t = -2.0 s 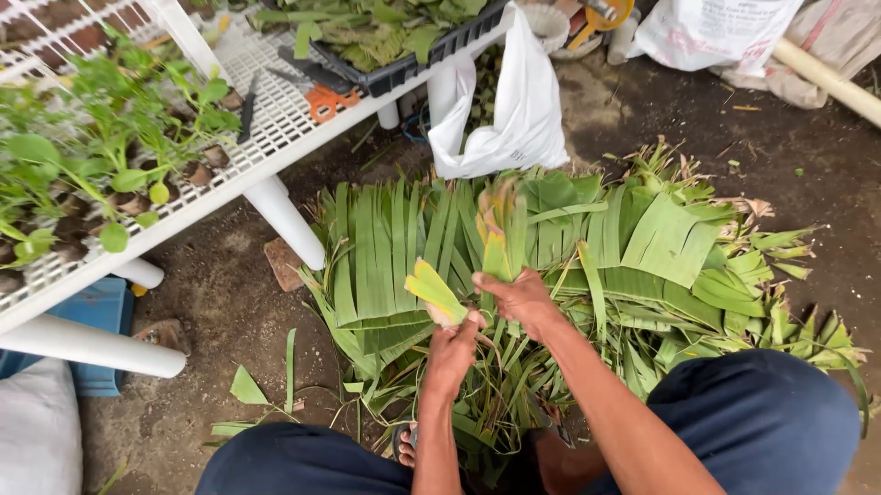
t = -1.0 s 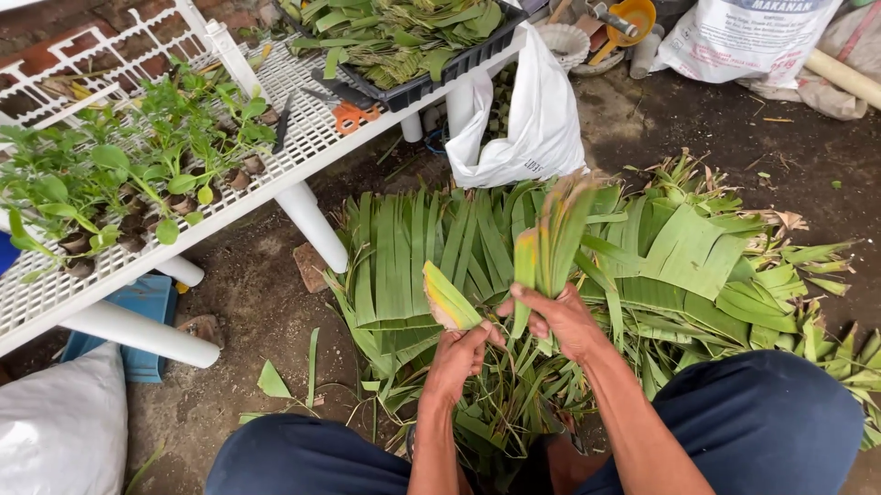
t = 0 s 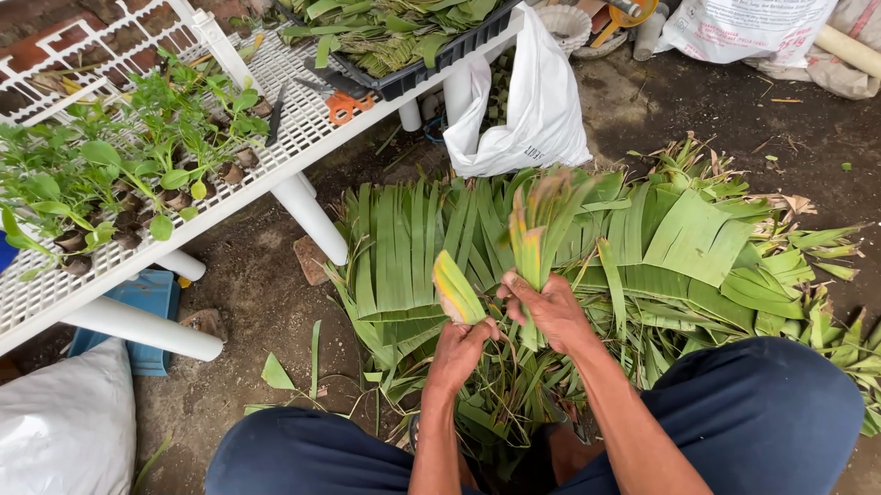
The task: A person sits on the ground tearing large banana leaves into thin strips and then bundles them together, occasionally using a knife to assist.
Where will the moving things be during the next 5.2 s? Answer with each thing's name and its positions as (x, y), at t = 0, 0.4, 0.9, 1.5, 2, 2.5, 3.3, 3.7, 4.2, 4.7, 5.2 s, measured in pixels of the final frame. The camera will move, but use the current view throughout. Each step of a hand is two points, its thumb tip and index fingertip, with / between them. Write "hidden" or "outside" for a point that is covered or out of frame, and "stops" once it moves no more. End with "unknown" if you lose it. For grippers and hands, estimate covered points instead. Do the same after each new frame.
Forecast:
bundle of banana leaf strips: (534, 254) (517, 257) (521, 265) (533, 262) (545, 256) (528, 255) (534, 263) (530, 268) (534, 252) (480, 280) (491, 281)
yellow-edged banana leaf piece: (456, 289) (474, 281) (436, 277) (459, 274) (462, 275) (486, 282) (468, 280) (456, 274) (377, 333) (340, 366) (340, 366)
left hand: (493, 322)/(502, 337) (491, 308)/(497, 302) (450, 296)/(449, 285) (464, 297)/(470, 295) (467, 298)/(468, 294) (489, 302)/(486, 294) (451, 290)/(463, 289) (450, 294)/(464, 292) (390, 340)/(375, 347) (457, 311)/(453, 302) (401, 337)/(402, 342)
right hand: (503, 279)/(500, 291) (494, 303)/(499, 303) (496, 300)/(497, 295) (506, 294)/(507, 287) (501, 283)/(506, 275) (498, 296)/(502, 294) (495, 292)/(496, 295) (494, 298)/(500, 297) (498, 272)/(501, 267) (467, 328)/(468, 322) (477, 279)/(471, 299)

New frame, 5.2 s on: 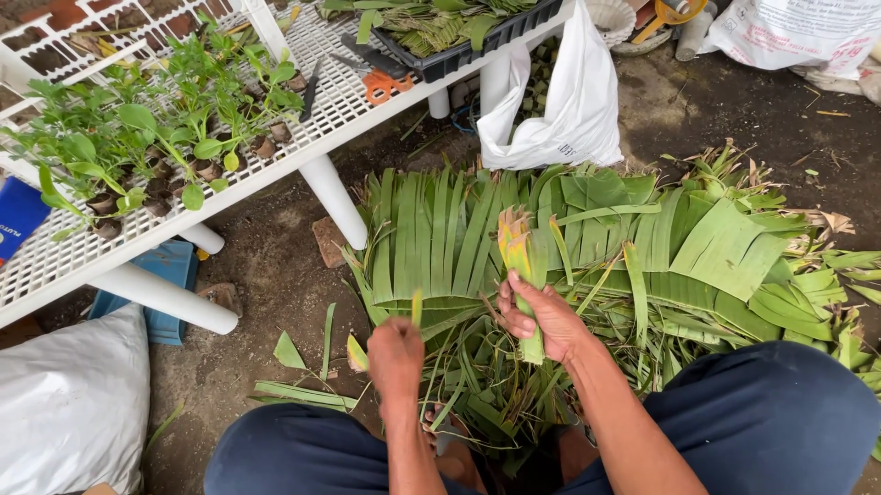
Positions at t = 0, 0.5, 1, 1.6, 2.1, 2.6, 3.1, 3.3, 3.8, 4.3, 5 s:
bundle of banana leaf strips: (522, 279) (474, 313) (389, 248) hidden hidden (404, 165) (465, 225) (456, 216) (473, 213) (448, 221) (426, 212)
black-handled knife: (310, 91) (310, 91) (310, 91) hidden hidden (565, 220) (585, 316) (604, 299) (595, 276) (575, 258) (579, 249)
left hand: (423, 328)/(424, 333) (502, 316)/(516, 320) (424, 240)/(414, 266) (462, 266)/(466, 259) (489, 263)/(472, 267) (437, 190)/(439, 172) (456, 198)/(456, 189) (459, 196)/(461, 190) (479, 195)/(485, 199) (455, 204)/(466, 201) (448, 200)/(452, 194)
right hand: (508, 276)/(500, 295) (471, 356)/(466, 349) (432, 330)/(441, 336) (297, 90)/(318, 102) (317, 101)/(337, 110) (561, 228)/(536, 231) (586, 308)/(552, 317) (583, 297)/(553, 305) (529, 290)/(559, 273) (514, 262)/(540, 242) (519, 275)/(504, 280)

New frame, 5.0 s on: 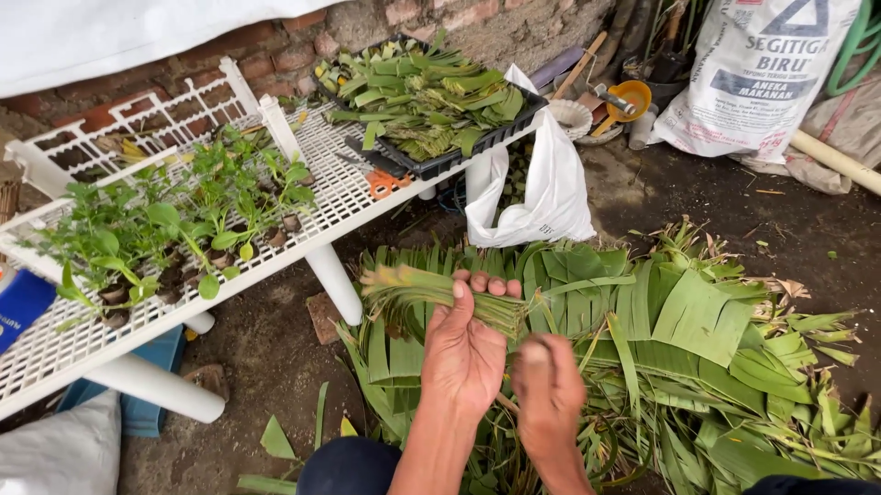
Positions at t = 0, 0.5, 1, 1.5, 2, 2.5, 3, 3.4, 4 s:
black-handled knife: (582, 326) (584, 319) (579, 316) (567, 322) (556, 328) (568, 329) (583, 350) (522, 328) (530, 326)
left hand: (463, 285)/(466, 279) (492, 295)/(486, 276) (484, 292)/(481, 276) (462, 284)/(462, 279) (469, 287)/(471, 278) (510, 303)/(507, 282) (458, 286)/(462, 276) stops
right hand: (527, 351)/(513, 356) (527, 332)/(538, 307) (542, 328)/(541, 321) (532, 348)/(510, 356) (556, 340)/(521, 353) (544, 323)/(540, 328) (594, 350)/(550, 360) (522, 354)/(502, 358) (550, 350)/(528, 356)

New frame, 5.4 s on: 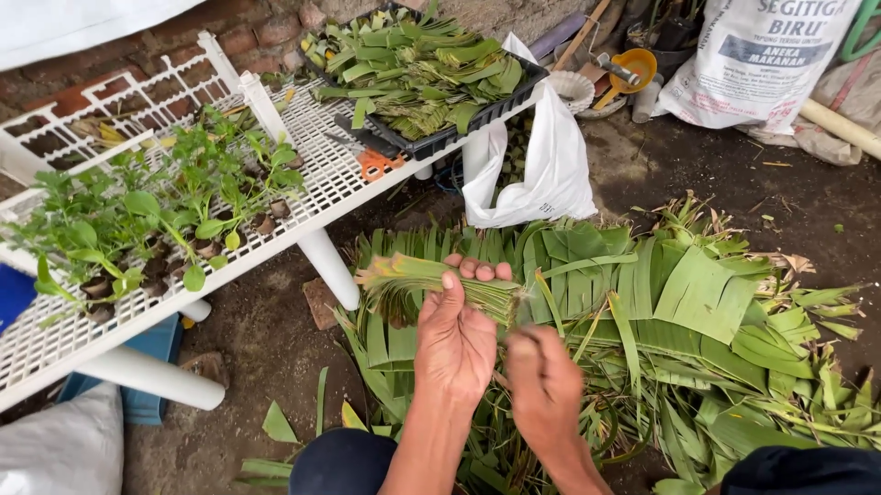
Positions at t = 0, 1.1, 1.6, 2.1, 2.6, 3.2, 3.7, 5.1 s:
bundle of banana leaf strips: (440, 286) (463, 282) (451, 289) (512, 293) (509, 312) (534, 313) (508, 324) (449, 317)
black-handled knife: (523, 323) (565, 342) (533, 363) (513, 308) (503, 331) (541, 332) (638, 313) (490, 384)
left hand: (449, 276)/(455, 265) (496, 303)/(505, 276) (478, 299)/(481, 299) (499, 389)/(498, 345) (483, 401)/(494, 360) (484, 413)/(487, 382) (517, 342)/(515, 348) (445, 295)/(455, 294)
right hand: (523, 352)/(511, 358) (526, 343)/(530, 369) (499, 371)/(491, 378) (502, 338)/(518, 328) (517, 344)/(524, 344) (518, 353)/(540, 366) (615, 296)/(591, 321) (501, 396)/(503, 401)

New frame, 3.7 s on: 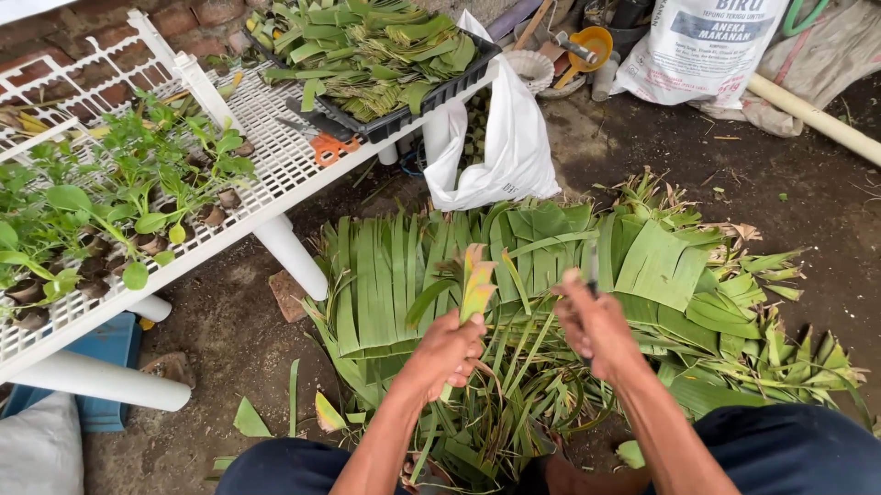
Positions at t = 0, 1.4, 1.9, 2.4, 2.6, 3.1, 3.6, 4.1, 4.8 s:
bundle of banana leaf strips: (471, 305) (412, 302) (429, 281) (493, 316) (502, 314) (518, 303) (500, 265) (477, 267) (482, 267)
black-handled knife: (593, 286) (451, 364) (504, 313) (529, 346) (531, 343) (537, 333) (521, 292) (494, 285) (505, 295)
left hand: (479, 321)/(479, 328) (407, 280)/(416, 278) (438, 291)/(454, 289) (490, 341)/(498, 334) (495, 337)/(504, 324) (502, 329)/(508, 314) (484, 294)/(486, 283) (454, 286)/(471, 295) (470, 301)/(480, 291)
right hand: (571, 271)/(551, 297) (462, 375)/(466, 380) (517, 337)/(497, 316) (534, 343)/(506, 325) (538, 336)/(507, 316) (542, 323)/(515, 305) (524, 284)/(500, 269) (499, 280)/(478, 265) (505, 285)/(483, 270)

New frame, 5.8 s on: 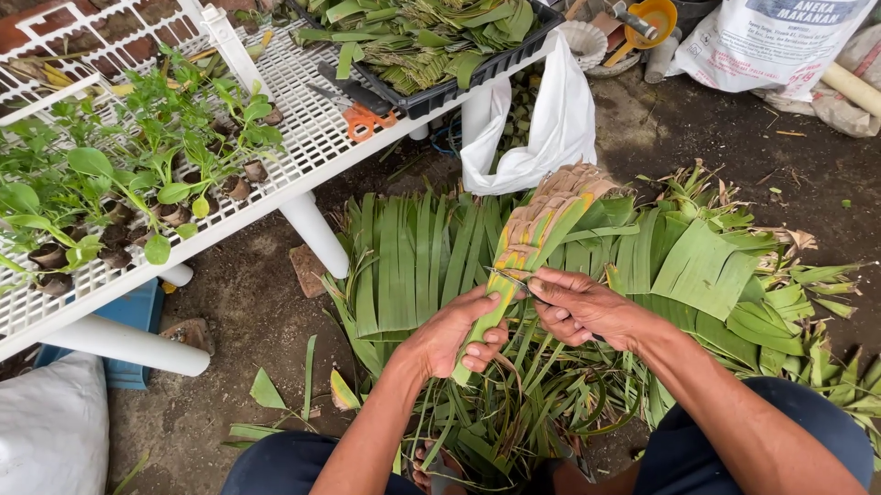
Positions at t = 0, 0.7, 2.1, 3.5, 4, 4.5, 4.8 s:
bundle of banana leaf strips: (520, 264) (516, 269) (493, 366) (482, 430) (456, 475) (515, 378) (516, 376)
black-handled knife: (537, 292) (533, 293) (545, 320) (565, 354) (561, 333) (559, 316) (530, 334)
left hand: (500, 299)/(511, 289) (498, 294)/(513, 290) (517, 335)/(486, 322) (527, 410)/(523, 376) (505, 465)/(477, 438) (504, 323)/(480, 342) (505, 312)/(485, 312)
right hand: (538, 288)/(517, 274) (537, 289)/(514, 274) (556, 332)/(542, 336) (575, 373)/(570, 387) (624, 330)/(620, 337) (556, 331)/(541, 348) (518, 357)/(502, 337)

